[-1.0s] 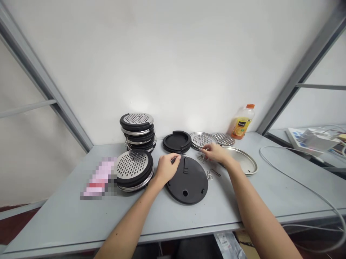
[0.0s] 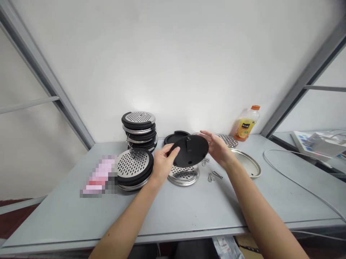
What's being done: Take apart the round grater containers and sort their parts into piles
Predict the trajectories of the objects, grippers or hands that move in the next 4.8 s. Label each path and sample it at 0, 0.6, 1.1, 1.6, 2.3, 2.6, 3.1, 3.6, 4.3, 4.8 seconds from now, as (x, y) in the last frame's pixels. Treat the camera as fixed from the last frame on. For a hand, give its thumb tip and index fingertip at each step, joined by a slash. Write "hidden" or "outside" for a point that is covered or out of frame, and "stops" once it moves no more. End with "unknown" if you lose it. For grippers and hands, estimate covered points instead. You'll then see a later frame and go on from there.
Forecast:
black round plastic lid: (189, 150) (184, 133) (184, 139) (179, 143) (186, 144) (186, 142) (181, 143) (174, 137) (178, 141) (178, 139)
left hand: (179, 147)/(180, 145) (169, 143)/(165, 137) (175, 158)/(178, 142) (173, 156)/(175, 148) (176, 154)/(178, 145) (181, 155)/(179, 140) (180, 154)/(180, 147) (174, 150)/(175, 146) (172, 152)/(173, 148) (173, 148)/(175, 145)
right hand: (209, 135)/(201, 134) (201, 138)/(194, 134) (182, 154)/(177, 148) (181, 156)/(180, 149) (198, 145)/(194, 142) (193, 146)/(188, 144) (186, 151)/(181, 150) (186, 151)/(186, 140) stops

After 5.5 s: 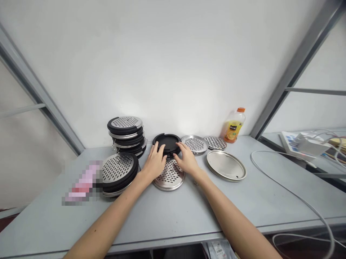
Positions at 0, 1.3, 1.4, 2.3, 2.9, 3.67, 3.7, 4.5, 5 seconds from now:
black round plastic lid: (167, 142) (138, 143) stops
rimmed steel grater disc: (170, 173) (166, 165) (165, 163) (171, 145) (164, 150) (156, 148) (156, 148) (192, 140) (190, 141)
left hand: (165, 156)/(164, 145) (169, 171)/(163, 164) (166, 168)/(163, 162) (161, 167)/(164, 160) (159, 165)/(164, 164) (154, 163)/(157, 155) (154, 163)/(156, 154) (168, 173)/(171, 169) (166, 172)/(170, 169)
right hand: (175, 154)/(176, 143) (173, 169)/(167, 155) (174, 173)/(167, 156) (179, 144)/(178, 145) (179, 143)/(176, 144) (173, 154)/(168, 151) (174, 153)/(169, 150) (195, 146)/(192, 146) (192, 149)/(193, 143)

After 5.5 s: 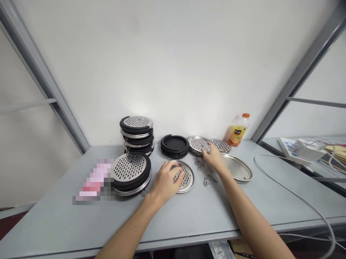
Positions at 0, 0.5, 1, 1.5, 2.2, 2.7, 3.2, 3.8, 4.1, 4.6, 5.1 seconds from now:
round steel tray: (183, 184) (183, 184) (182, 182) (181, 181) (183, 183) (183, 184) (184, 185) (185, 185) (185, 184) (191, 187) (191, 187)
small metal wire clip: hidden hidden hidden hidden hidden (195, 157) (187, 158) (182, 158) (180, 162) (182, 167) (182, 165)
left hand: (182, 173)/(184, 171) (182, 174)/(183, 169) (189, 195)/(176, 163) (187, 197)/(176, 164) (177, 169)/(173, 161) (178, 173)/(176, 166) (178, 174)/(177, 167) (179, 176)/(177, 167) (186, 187)/(172, 164) (187, 196)/(176, 166) (187, 208)/(178, 166)
right hand: (203, 148)/(207, 142) (200, 151)/(202, 148) (200, 146)/(199, 145) (188, 163)/(185, 164) (199, 163)/(194, 159) (196, 157)/(194, 157) (185, 156)/(184, 155) (183, 156)/(179, 159) (182, 164)/(177, 160) (183, 165)/(178, 167) (184, 165)/(182, 167)

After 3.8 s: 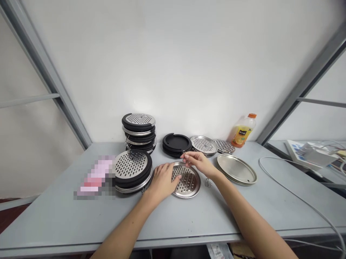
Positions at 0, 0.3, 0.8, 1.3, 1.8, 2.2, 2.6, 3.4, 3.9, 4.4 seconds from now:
small metal wire clip: (184, 158) (181, 162) (183, 166) (183, 164) (184, 163) (182, 165) (183, 166) (181, 162) (194, 157) hidden
left hand: (180, 176)/(178, 167) (186, 187)/(173, 163) (188, 196)/(177, 165) (187, 208)/(179, 165) (187, 204)/(174, 164) (187, 205)/(178, 168) (187, 205)/(178, 169) (185, 208)/(181, 172) (185, 204)/(176, 166) (182, 171)/(185, 166)
right hand: (185, 156)/(181, 158) (183, 163)/(178, 159) (185, 165)/(180, 167) (186, 164)/(183, 166) (185, 164)/(183, 166) (183, 165)/(180, 166) (184, 165)/(181, 167) (184, 161)/(182, 163) (194, 157)/(192, 158) (187, 166)/(184, 168)

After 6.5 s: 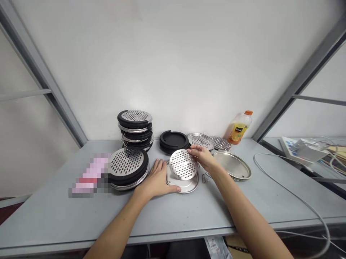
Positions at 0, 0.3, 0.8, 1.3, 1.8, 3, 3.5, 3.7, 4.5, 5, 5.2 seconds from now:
flat perforated grater disc: (183, 164) (182, 158) (180, 162) (175, 157) (176, 156) (223, 133) (222, 139) stops
round steel tray: (184, 183) (185, 180) (185, 180) (185, 180) (185, 180) (182, 174) (184, 175) (184, 174) (182, 173) stops
left hand: (180, 191)/(170, 160) (181, 179)/(167, 148) (181, 179)/(170, 146) (181, 172)/(164, 145) (179, 166)/(164, 146) (177, 171)/(177, 157) (177, 170)/(179, 160) (177, 171)/(180, 160) (180, 187)/(172, 159) (181, 192)/(174, 159) (181, 190)/(173, 159)
right hand: (187, 151)/(190, 148) (190, 147)/(194, 145) (186, 149)/(190, 149) (190, 144)/(188, 142) (189, 149)/(185, 145) (233, 137)/(233, 139) (231, 144)/(230, 146) (234, 149)/(228, 147) (191, 151)/(186, 150) (194, 155)/(188, 155) (193, 157)/(191, 158)

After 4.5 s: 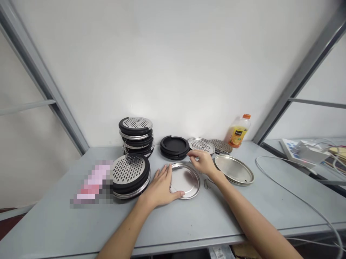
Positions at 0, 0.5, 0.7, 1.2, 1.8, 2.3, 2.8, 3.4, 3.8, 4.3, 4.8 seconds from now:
round steel tray: (184, 180) (183, 181) (183, 181) (181, 180) (183, 182) (184, 182) (184, 182) (185, 182) (186, 176) (187, 166) (223, 150)
left hand: (183, 194)/(174, 166) (184, 200)/(175, 165) (184, 198)/(175, 165) (183, 202)/(173, 165) (184, 205)/(174, 166) unknown
right hand: (192, 156)/(187, 156) (195, 161)/(190, 160) (194, 163)/(192, 163) (194, 163)/(192, 164) (189, 162)/(189, 162) (192, 165)/(193, 166) (188, 158)/(189, 159) (190, 162)/(185, 162) (196, 161)/(192, 159) (195, 159)/(187, 159) (238, 160)/(231, 156)

